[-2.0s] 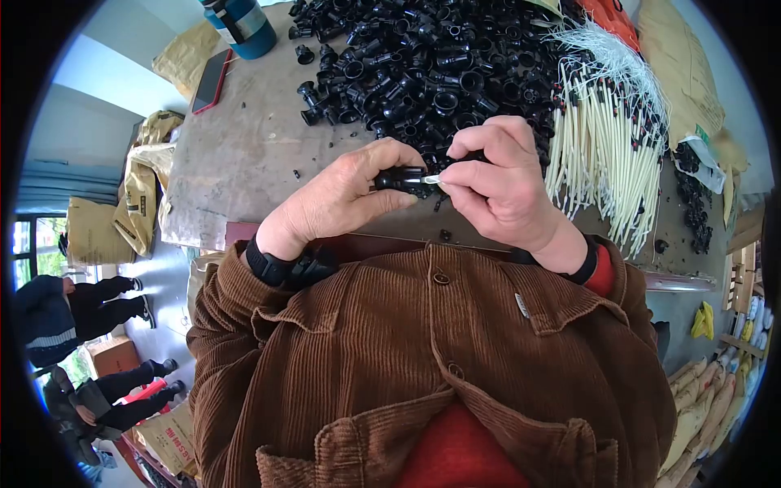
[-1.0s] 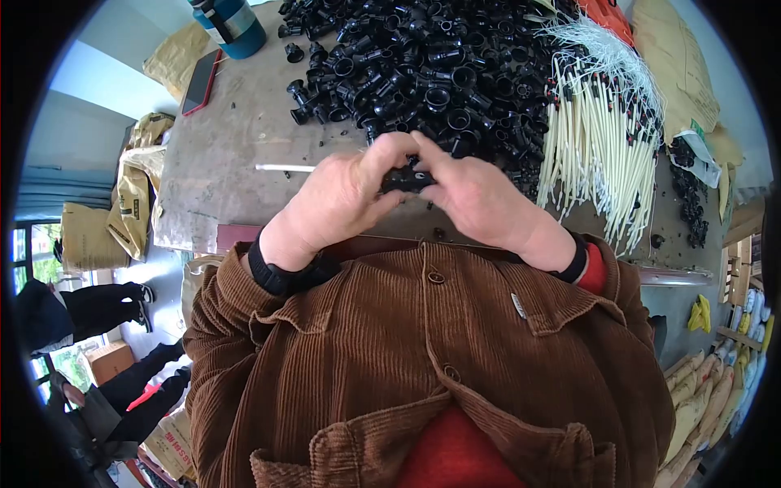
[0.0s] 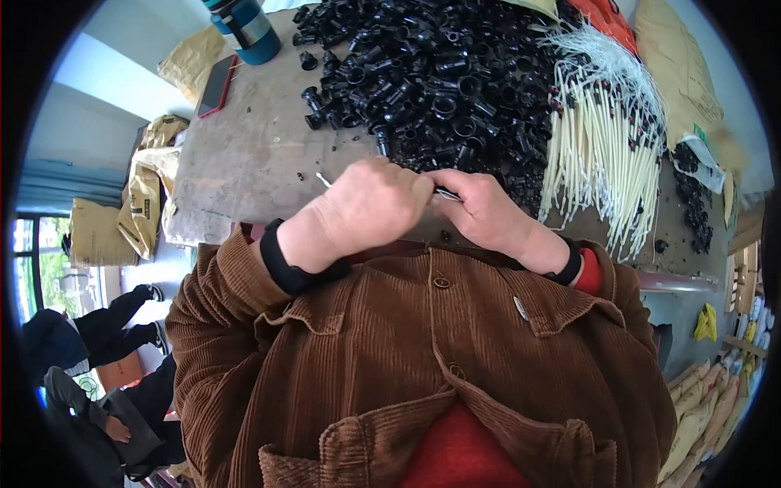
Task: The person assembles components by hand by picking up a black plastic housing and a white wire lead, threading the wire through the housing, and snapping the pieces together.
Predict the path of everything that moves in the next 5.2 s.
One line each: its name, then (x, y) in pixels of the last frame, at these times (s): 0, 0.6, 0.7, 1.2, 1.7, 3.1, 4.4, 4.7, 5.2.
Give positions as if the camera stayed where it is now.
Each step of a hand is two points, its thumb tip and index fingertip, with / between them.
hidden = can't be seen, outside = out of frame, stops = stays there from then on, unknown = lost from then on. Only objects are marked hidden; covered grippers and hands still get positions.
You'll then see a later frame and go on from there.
black plastic housing: (437, 193) (426, 232) (445, 205) (449, 195) (452, 206) (412, 203) (416, 207) (423, 203) (422, 202)
white wire lead with string: (325, 181) (385, 247) (397, 235) (401, 231) (401, 234) (383, 236) (376, 240) (387, 238) (388, 232)
left hand: (412, 196)/(418, 186) (375, 243)/(381, 242) (369, 211)/(375, 205) (401, 177)/(400, 167) (363, 169)/(377, 165) (404, 181)/(413, 161) (396, 188)/(393, 184) (408, 187)/(401, 186) (409, 191)/(388, 209)
right hand: (434, 201)/(425, 184) (427, 242)/(427, 244) (450, 188)/(448, 188) (455, 175)/(456, 177) (457, 184)/(459, 190) (415, 185)/(411, 179) (423, 183)/(419, 185) (428, 179)/(426, 178) (459, 188)/(457, 184)

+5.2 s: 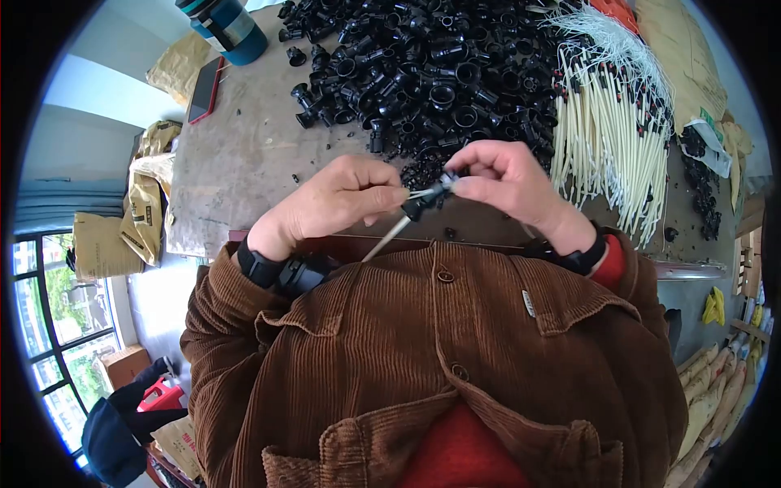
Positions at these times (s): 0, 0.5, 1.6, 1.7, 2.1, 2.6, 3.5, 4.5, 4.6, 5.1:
black plastic housing: (423, 201) (458, 188) hidden hidden hidden hidden hidden hidden hidden hidden
white wire lead with string: (388, 237) (399, 234) (332, 265) (311, 271) hidden hidden hidden hidden hidden hidden
black plastic housing: hidden hidden hidden hidden hidden (399, 130) (419, 170) (404, 131) (394, 130) (399, 170)
white wire lead with string: hidden hidden hidden hidden hidden (605, 115) (511, 122) (463, 132) (450, 126) (440, 161)
left hand: (408, 193)/(387, 213) (457, 170)/(448, 192) (257, 278)/(258, 259) (241, 273)/(238, 259) (364, 141)/(385, 133) (398, 135)/(406, 118) (422, 187)/(431, 160) (405, 140)/(402, 121) (400, 141)/(399, 121) (419, 176)/(420, 176)
right hand: (462, 185)/(460, 181) (492, 90)/(482, 101) (425, 242)/(435, 244) (431, 241)/(441, 243) (495, 208)/(499, 211) (602, 100)/(608, 108) (522, 109)/(520, 109) (482, 148)/(477, 160) (492, 161)/(485, 175) (445, 177)/(448, 171)

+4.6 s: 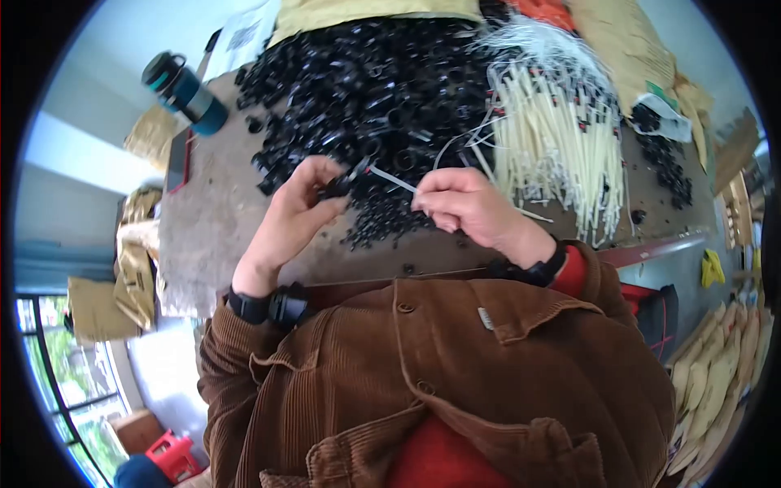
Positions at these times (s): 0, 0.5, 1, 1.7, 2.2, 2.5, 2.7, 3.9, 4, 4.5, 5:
black plastic housing: (334, 188) (343, 222) (353, 232) (363, 243) (368, 241) (384, 249) (391, 243) (393, 226) (398, 220) (387, 242) (391, 237)
white wire lead with string: (381, 174) (376, 208) (386, 207) (374, 242) (259, 273) (383, 252) (288, 251) (348, 266) (354, 261) (355, 283) (359, 278)
left hand: (340, 196)/(337, 179) (360, 224)/(362, 223) (362, 244)/(362, 226) (367, 255)/(373, 232) (370, 256)/(374, 232) (363, 258)/(370, 244) (365, 254)/(370, 247) (346, 204)/(341, 196) (348, 206)/(344, 197) (369, 216)/(376, 191) (379, 209)/(382, 210)
right hand: (423, 198)/(419, 211) (383, 221)/(385, 215) (405, 227)/(406, 221) (391, 247)/(368, 220) (385, 253)/(359, 203) (387, 258)/(368, 206) (385, 255)/(368, 216) (391, 200)/(386, 199) (393, 195)/(388, 194) (383, 220)/(378, 218) (389, 211)/(388, 210)

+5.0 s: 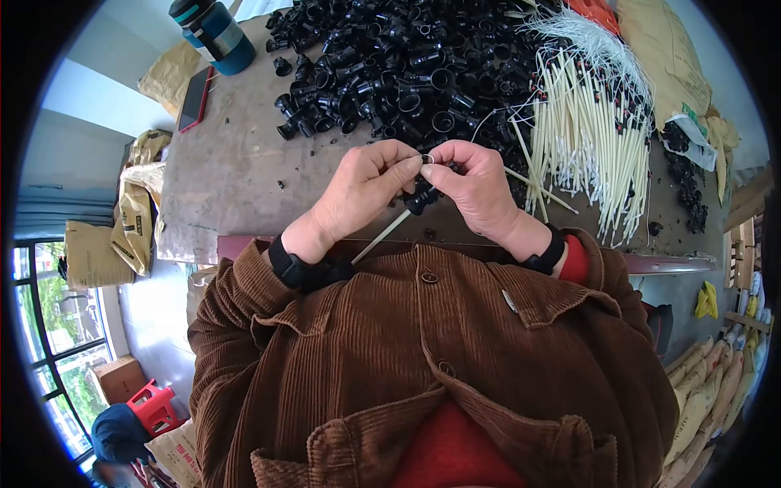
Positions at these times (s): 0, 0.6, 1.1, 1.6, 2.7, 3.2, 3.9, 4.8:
black plastic housing: (423, 196) (433, 193) (423, 220) (416, 195) hidden hidden hidden hidden
white wire lead with string: (382, 235) (388, 229) (376, 243) (377, 230) (296, 288) hidden hidden hidden
black plastic housing: hidden hidden hidden hidden hidden (297, 119) (372, 161) (364, 146)
white wire lead with string: hidden hidden hidden hidden hidden (533, 176) (479, 110) (416, 134)
left hand: (417, 164)/(418, 167) (423, 174)/(421, 178) (425, 187)/(408, 196) (423, 180)/(408, 201) (224, 252)/(220, 241) (299, 126)/(293, 114) (384, 184)/(384, 153) (367, 161)/(375, 133)
right hand: (426, 169)/(424, 168) (436, 161)/(435, 157) (424, 194)/(423, 190) (464, 128)/(465, 130) (412, 229)/(419, 228) (526, 160)/(537, 151) (505, 93)/(496, 90) (476, 134)/(472, 155)

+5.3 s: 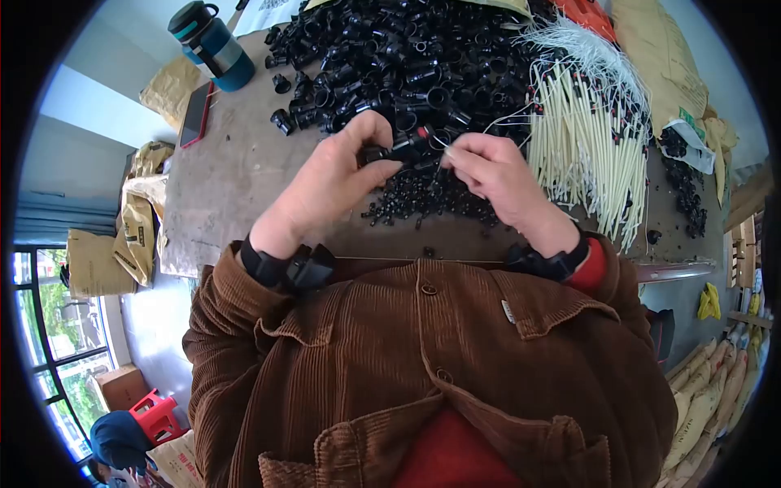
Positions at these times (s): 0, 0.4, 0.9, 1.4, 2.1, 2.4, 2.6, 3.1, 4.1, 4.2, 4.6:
black plastic housing: (377, 156) (387, 176) (394, 191) (400, 197) (404, 201) (403, 202) (400, 196) (400, 197) (410, 197) (410, 197) (407, 213)
white wire lead with string: (412, 139) (429, 148) (426, 193) (427, 192) (293, 197) (291, 212) (288, 212) (296, 203) (290, 219) (286, 214) (360, 229)
left hand: (388, 171)/(388, 151) (392, 187)/(400, 181) (410, 201)/(411, 198) (400, 214)/(407, 183) (395, 216)/(409, 186) (395, 215)/(407, 186) (394, 214)/(405, 182) (403, 213)/(408, 181) (405, 205)/(400, 192) (400, 206)/(393, 192) (408, 194)/(400, 179)
right hand: (459, 149)/(450, 170) (442, 162)/(430, 162) (433, 203)/(435, 199) (439, 188)/(440, 185) (436, 203)/(435, 197) (432, 198)/(432, 193) (429, 198)/(424, 183) (421, 200)/(406, 164) (416, 200)/(398, 155) (418, 201)/(403, 159) (427, 199)/(410, 183)

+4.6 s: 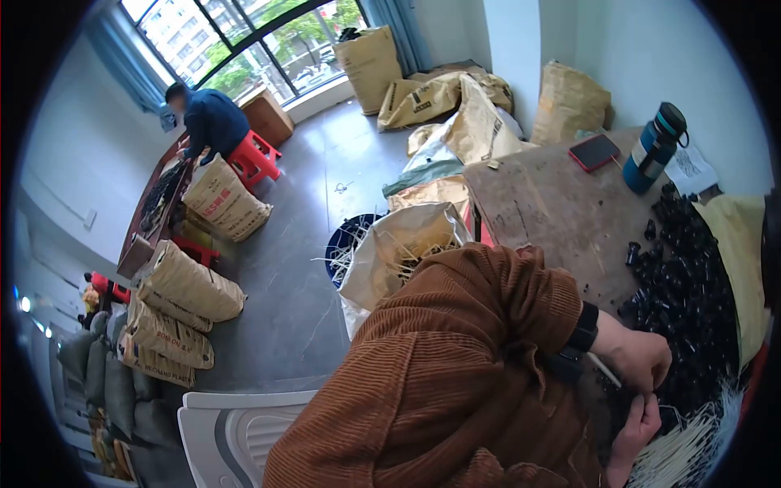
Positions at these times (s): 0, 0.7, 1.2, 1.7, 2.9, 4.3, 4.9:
black plastic housing: (626, 395) (625, 402) (624, 407) (625, 412) (614, 394) (627, 392) (622, 401)
white wire lead with string: (603, 368) (582, 388) (592, 386) (589, 396) (585, 384) (594, 378) (598, 389)
left hand: (647, 394)/(648, 382) (622, 409)/(619, 398) (602, 340)/(606, 341) (605, 353)/(609, 347) (628, 388)/(636, 378) (634, 381)/(634, 369) (638, 388)/(629, 372)
right hand: (636, 402)/(639, 385) (615, 401)/(621, 397) (638, 399)/(639, 396) (639, 404)/(635, 406) (624, 384)/(624, 376) (648, 382)/(640, 376) (641, 380)/(639, 382)

